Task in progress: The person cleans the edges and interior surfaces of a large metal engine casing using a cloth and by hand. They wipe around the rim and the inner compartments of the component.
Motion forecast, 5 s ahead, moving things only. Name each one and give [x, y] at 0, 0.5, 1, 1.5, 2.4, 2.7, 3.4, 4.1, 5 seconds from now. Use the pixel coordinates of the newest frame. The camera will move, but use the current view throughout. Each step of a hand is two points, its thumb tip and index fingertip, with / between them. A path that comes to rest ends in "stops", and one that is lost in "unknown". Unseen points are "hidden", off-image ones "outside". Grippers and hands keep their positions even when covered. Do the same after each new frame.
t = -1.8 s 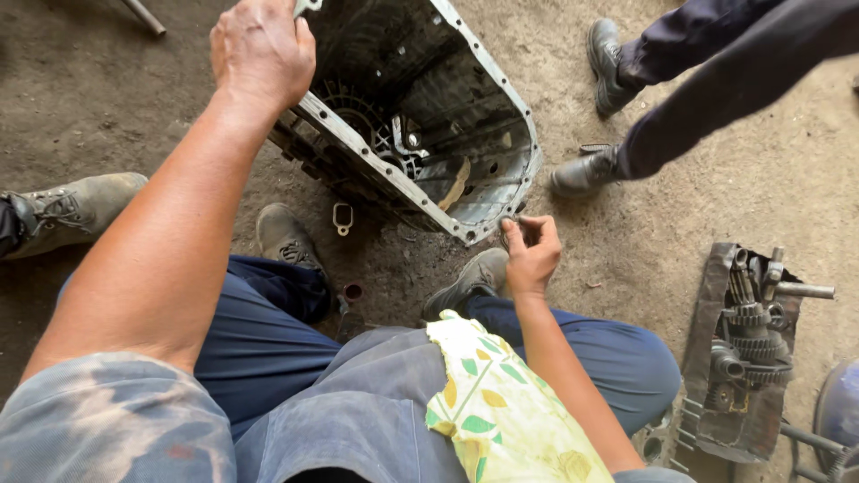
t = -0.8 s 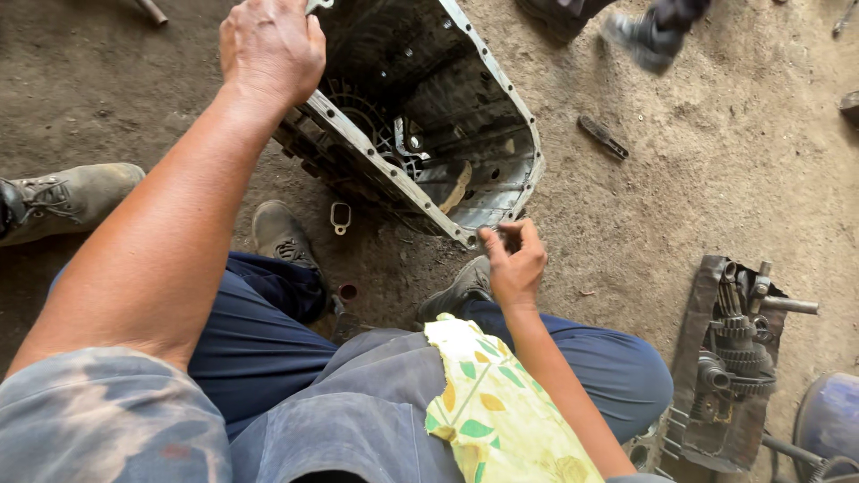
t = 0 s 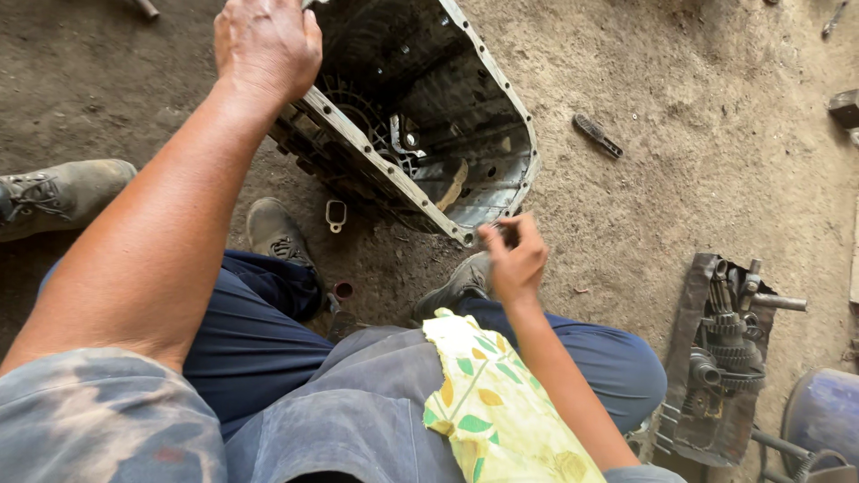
small ring-shaped metal scraper: [502, 233] [518, 231] [527, 228] [529, 229] [504, 236] [490, 243] [464, 248] [443, 232] [501, 205]
left hand: [308, 11]/[292, 2] [295, 12]/outside [305, 18]/[293, 1] [300, 26]/outside [301, 29]/[289, 12] [304, 30]/outside [304, 33]/outside [312, 25]/[302, 6] [322, 39]/outside
right hand: [484, 229]/[501, 228] [499, 223]/[518, 222] [518, 221]/[529, 221] [520, 216]/[528, 218] [494, 235]/[509, 234] [489, 232]/[502, 231] [452, 264]/[463, 231] [426, 247]/[432, 212] [483, 206]/[505, 179]

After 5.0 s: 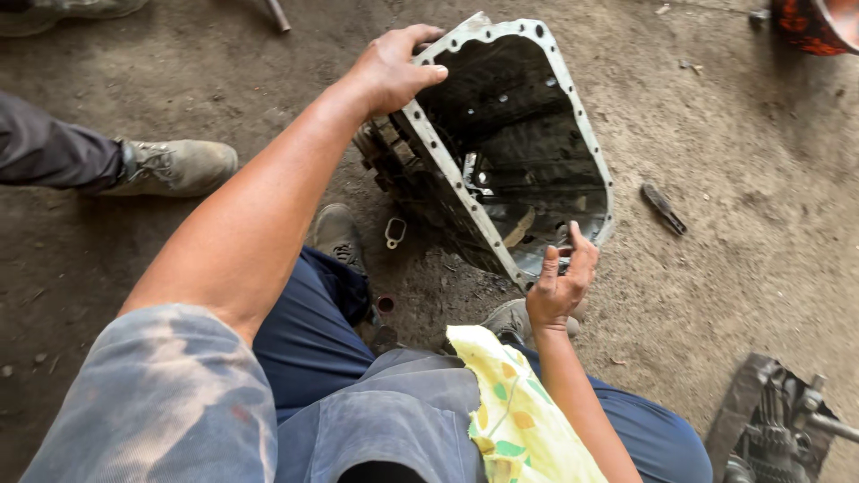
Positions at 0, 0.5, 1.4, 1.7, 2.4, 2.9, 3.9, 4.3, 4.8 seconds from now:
large metal engine casing: [494, 150] [505, 128] [549, 145] [553, 162] [532, 156] [591, 181] [591, 167] [598, 167] [499, 168]
small ring-shaped metal scraper: [564, 247] [652, 205] [600, 213] [593, 245] [480, 239] hidden hidden hidden [557, 274]
left hand: [439, 72]/[439, 31] [460, 82]/[486, 7] [487, 88]/[519, 54] [511, 112]/[504, 41] [477, 87]/[474, 15] [500, 152]/[495, 77] [499, 88]/[502, 64] [523, 108]/[522, 65] [466, 69]/[461, 38]
right hand: [548, 243]/[573, 223] [641, 200]/[665, 187] [622, 217]/[603, 201] [637, 243]/[610, 229] [474, 275]/[481, 265] [460, 263]/[464, 250] [470, 268]/[467, 263] [463, 270]/[470, 266] [575, 268]/[557, 272]

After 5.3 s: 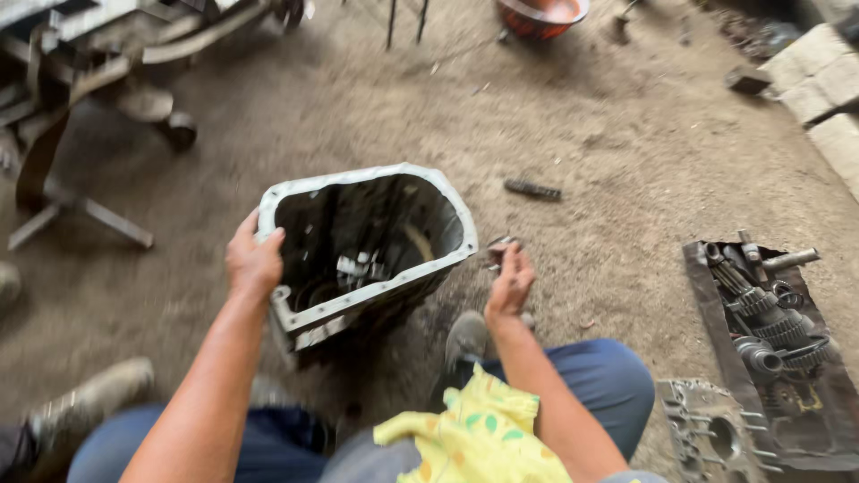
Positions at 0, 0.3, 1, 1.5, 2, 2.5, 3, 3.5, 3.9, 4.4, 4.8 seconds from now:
large metal engine casing: [365, 262] [372, 255] [366, 247] [372, 247] [376, 247] [376, 246] [379, 249] [384, 248] stops
small ring-shaped metal scraper: [501, 251] [413, 290] [307, 281] [315, 270] [314, 265] [307, 273] [307, 275] [313, 269] [311, 281] [315, 289] [317, 289]
left hand: [279, 234]/[261, 211] [280, 233]/[274, 218] [293, 210]/[286, 212] [299, 208]/[290, 211] [295, 207]/[287, 211] [296, 206]/[290, 210] [295, 207]/[291, 217] stops
right hand: [516, 243]/[498, 244] [425, 269]/[416, 286] [309, 282]/[301, 277] [313, 270]/[302, 269] [309, 263]/[305, 266] [305, 270]/[300, 270] [304, 273]/[300, 272] [309, 267]/[308, 267] [307, 283]/[303, 283] [312, 293]/[308, 291] [315, 293]/[312, 292]

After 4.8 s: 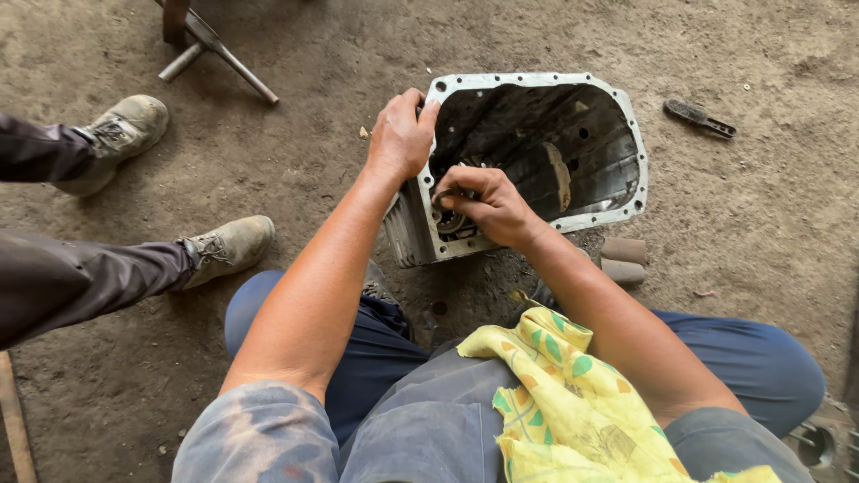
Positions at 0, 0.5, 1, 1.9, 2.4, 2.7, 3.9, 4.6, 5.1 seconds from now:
large metal engine casing: [522, 164] [532, 163] [529, 165] [516, 161] [506, 153] [502, 151] [503, 151] [511, 154] [510, 158]
small ring-shaped metal scraper: [450, 199] [457, 196] [457, 193] [520, 149] [515, 234] [513, 236] [483, 240] [504, 242] [515, 237]
right hand: [445, 202]/[442, 200] [454, 197]/[451, 196] [445, 203]/[447, 200] [513, 155]/[516, 145] [505, 250]/[513, 213] [506, 253]/[504, 209] [485, 264]/[480, 229] [496, 256]/[489, 223] [505, 253]/[495, 225]

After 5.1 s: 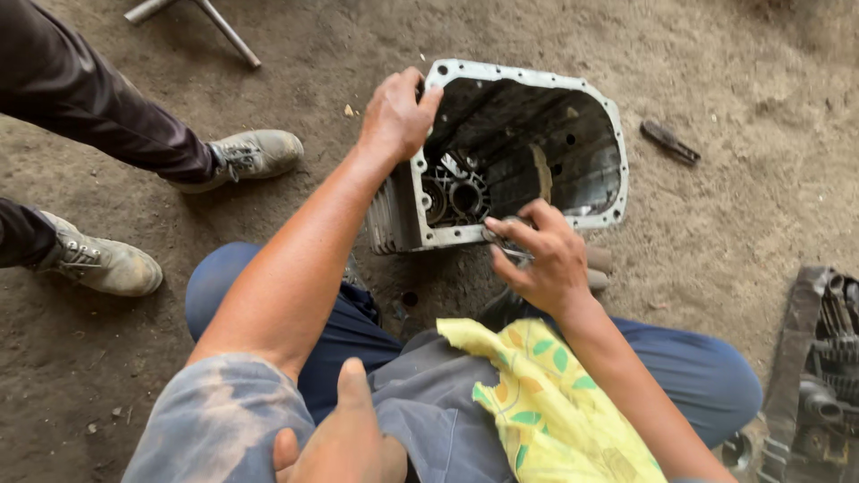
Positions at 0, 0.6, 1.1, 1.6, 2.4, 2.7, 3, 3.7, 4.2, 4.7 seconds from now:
large metal engine casing: [505, 157] [507, 157] [507, 158] [503, 157] [509, 174] [510, 166] [507, 151] stops
small ring-shaped metal scraper: [506, 237] [490, 227] [498, 230] [488, 231] [502, 250] [499, 237] [502, 237] [505, 231] [490, 229] [499, 231]
right hand: [493, 252]/[488, 223] [481, 236]/[480, 212] [476, 238]/[475, 213] [471, 243]/[471, 215] [479, 270]/[489, 224] [484, 264]/[484, 218] [494, 252]/[487, 222] [493, 243]/[486, 217] [479, 243]/[472, 217] [483, 245]/[476, 216]

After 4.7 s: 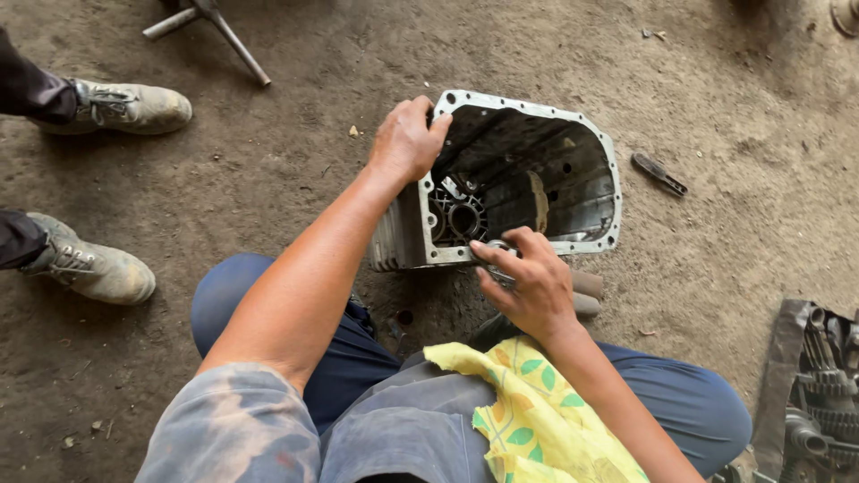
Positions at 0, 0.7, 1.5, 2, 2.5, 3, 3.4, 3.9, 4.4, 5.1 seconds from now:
large metal engine casing: [503, 181] [502, 182] [502, 182] [501, 188] [482, 190] [492, 170] [485, 189] stops
small ring-shaped metal scraper: [495, 258] [512, 265] [491, 278] [518, 277] hidden hidden hidden [505, 273] hidden hidden
left hand: [446, 114]/[427, 110] [442, 112]/[423, 111] [442, 111]/[423, 112] [440, 114]/[423, 111] [422, 118]/[402, 118] [452, 100]/[432, 100] [422, 113]/[406, 113] stops
right hand: [480, 270]/[473, 242] [501, 277]/[506, 250] [475, 293]/[485, 248] [511, 286]/[520, 251] [550, 269]/[559, 245] [536, 267]/[554, 237] [509, 278]/[520, 246] [505, 283]/[511, 253] [574, 264]/[585, 239] [577, 259]/[585, 234]

